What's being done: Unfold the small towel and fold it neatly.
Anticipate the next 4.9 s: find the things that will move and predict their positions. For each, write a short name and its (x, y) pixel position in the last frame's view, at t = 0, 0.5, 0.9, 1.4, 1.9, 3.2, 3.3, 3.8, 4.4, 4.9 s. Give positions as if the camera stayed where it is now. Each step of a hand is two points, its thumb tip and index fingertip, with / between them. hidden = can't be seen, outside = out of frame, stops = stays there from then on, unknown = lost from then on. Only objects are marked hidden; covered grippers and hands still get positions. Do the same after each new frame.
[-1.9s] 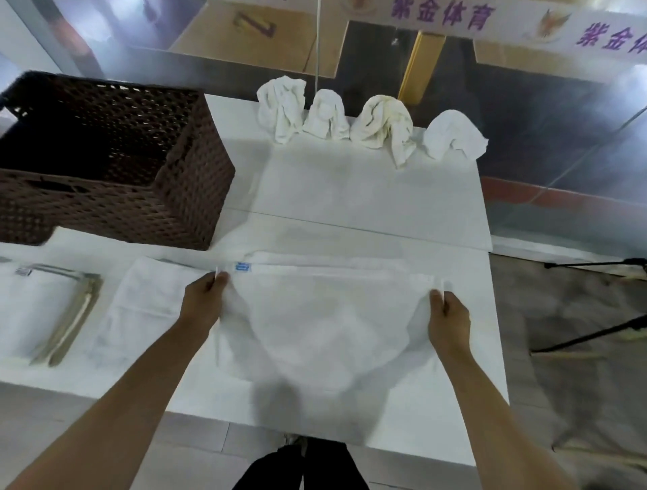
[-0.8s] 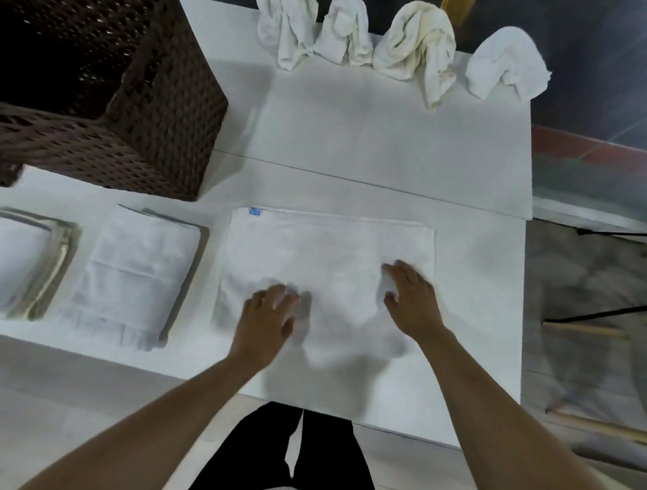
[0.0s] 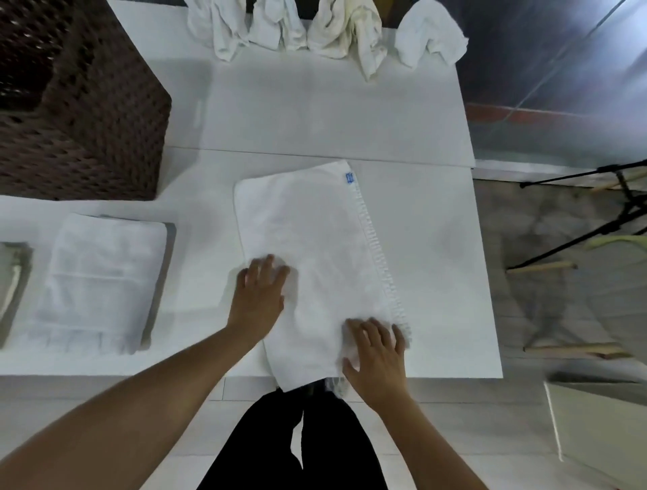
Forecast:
white towel with blue tag: (315, 273) (321, 280) (332, 300) (331, 357) (298, 327) (291, 312) (286, 316) (291, 331) stops
left hand: (276, 308)/(280, 275) (296, 408)/(301, 348) (283, 383)/(284, 368) (265, 378)/(269, 374) (207, 323)/(217, 332) (243, 375)/(230, 357) (246, 385)/(233, 372) (288, 402)/(274, 352) (249, 336)/(246, 352) (250, 337)/(238, 356)
right hand: (346, 364)/(352, 327) (363, 394)/(356, 339) (388, 390)/(369, 365) (399, 373)/(398, 364) (340, 261)/(345, 270) (317, 381)/(309, 348) (321, 376)/(312, 348) (337, 349)/(327, 333) (337, 302)/(338, 302) (325, 296)/(341, 297)

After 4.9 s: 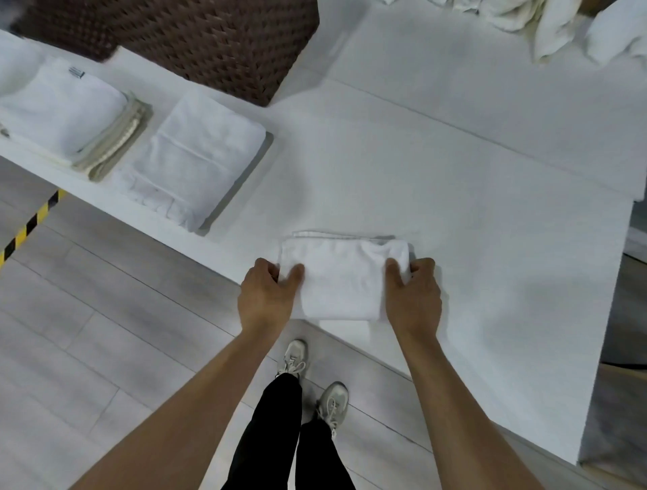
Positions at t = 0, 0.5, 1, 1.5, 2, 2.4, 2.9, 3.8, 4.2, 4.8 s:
white towel with blue tag: (344, 277) (324, 325) (230, 254) (161, 158) (171, 148) (167, 136) (185, 130) stops
left hand: (298, 265)/(279, 279) (266, 310)/(258, 313) (167, 266)/(169, 278) (118, 189)/(121, 209) (132, 171)/(121, 187) (172, 157)/(165, 140) (173, 153)/(171, 144) (303, 34)/outside (520, 30)/(526, 20) (602, 60)/(617, 44)
right hand: (393, 260)/(409, 271) (376, 309)/(377, 323) (288, 216)/(295, 225) (195, 108)/(205, 107) (202, 100)/(217, 101) (212, 107)/(205, 88) (208, 133)/(207, 113) (388, 56)/(407, 16) (589, 89)/(610, 61) (644, 94)/outside

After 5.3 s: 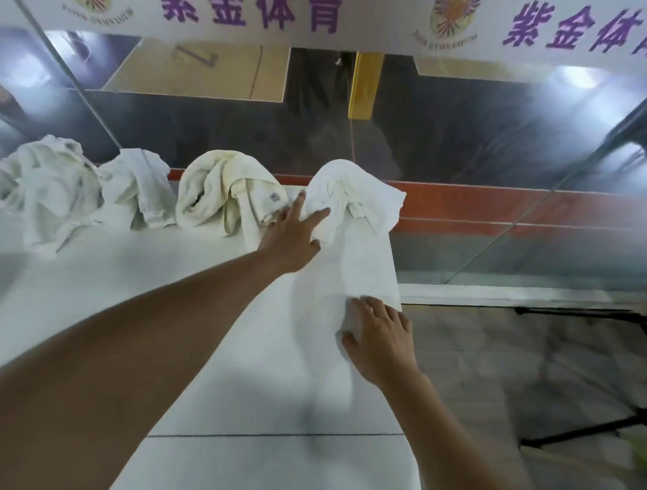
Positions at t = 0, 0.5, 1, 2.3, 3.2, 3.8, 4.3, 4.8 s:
white towel with grey tag: (354, 196) (349, 224) (312, 350) hidden hidden hidden hidden hidden
left hand: (317, 242)/(324, 210) (314, 311)/(324, 282) outside/(248, 489) unknown
right hand: (344, 327)/(352, 295) (361, 330)/(366, 307) (362, 367)/(378, 348) unknown

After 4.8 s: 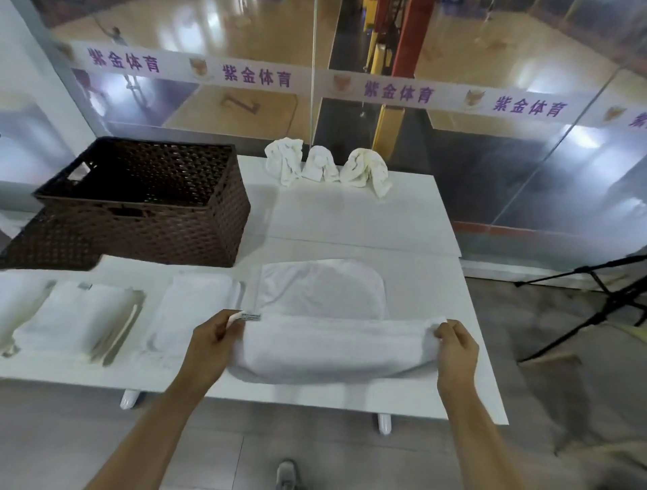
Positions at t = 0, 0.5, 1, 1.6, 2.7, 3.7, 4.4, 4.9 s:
white towel with grey tag: (334, 333) (339, 362) (326, 325) (327, 317) (323, 311) (335, 345) (339, 340) (333, 339)
left hand: (241, 321)/(253, 317) (244, 350)/(245, 354) (248, 287)/(247, 301) (264, 275)/(261, 276) (301, 329)/(298, 302) (263, 394)/(256, 400) (268, 335)/(266, 332) (279, 319)/(263, 308)
right hand: (438, 334)/(440, 338) (441, 356)/(437, 354) (402, 288)/(400, 287) (379, 271)/(381, 269) (385, 275)/(389, 268) (412, 400)/(413, 404) (411, 331)/(414, 328) (393, 319)/(401, 307)

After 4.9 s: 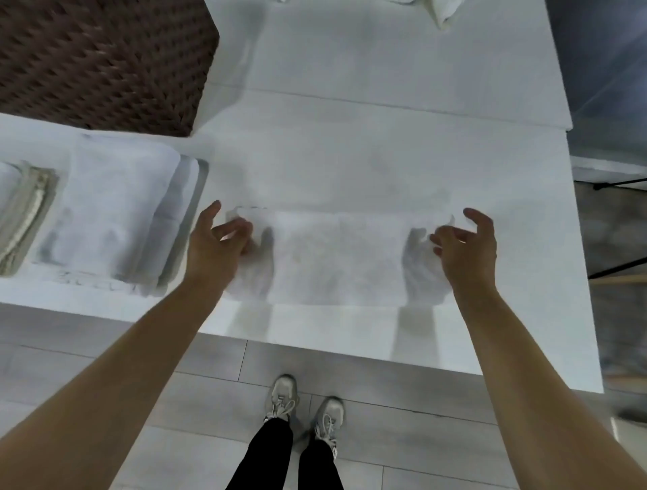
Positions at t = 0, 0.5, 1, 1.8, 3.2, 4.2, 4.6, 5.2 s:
white towel with grey tag: (339, 258) (329, 250) (338, 264) (323, 275) (317, 293) (202, 327) outside outside
left hand: (249, 224)/(226, 204) (326, 307)/(329, 284) (318, 328)/(317, 297) (297, 333)/(302, 321) (272, 317)/(254, 305) (28, 404)/(30, 384) outside outside
right hand: (442, 231)/(460, 211) (388, 273)/(391, 257) (360, 330)/(354, 321) (371, 335)/(344, 322) (349, 300)/(371, 294) (183, 338)/(180, 348) outside outside

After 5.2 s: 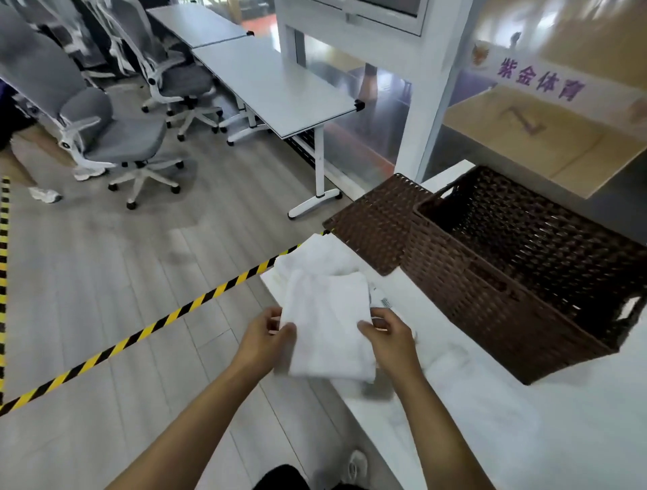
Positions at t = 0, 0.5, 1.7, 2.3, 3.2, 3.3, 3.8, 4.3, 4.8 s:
white towel with grey tag: (327, 323) (316, 275) (326, 268) (326, 268) (326, 268) hidden hidden hidden hidden
left hand: (290, 324)/(292, 316) (284, 246)/(290, 241) (307, 263)/(319, 250) (389, 330)/(407, 317) outside outside outside outside outside
right hand: (359, 325)/(363, 315) (335, 266)/(340, 265) (326, 269)/(342, 256) (423, 368)/(461, 359) outside outside outside outside outside

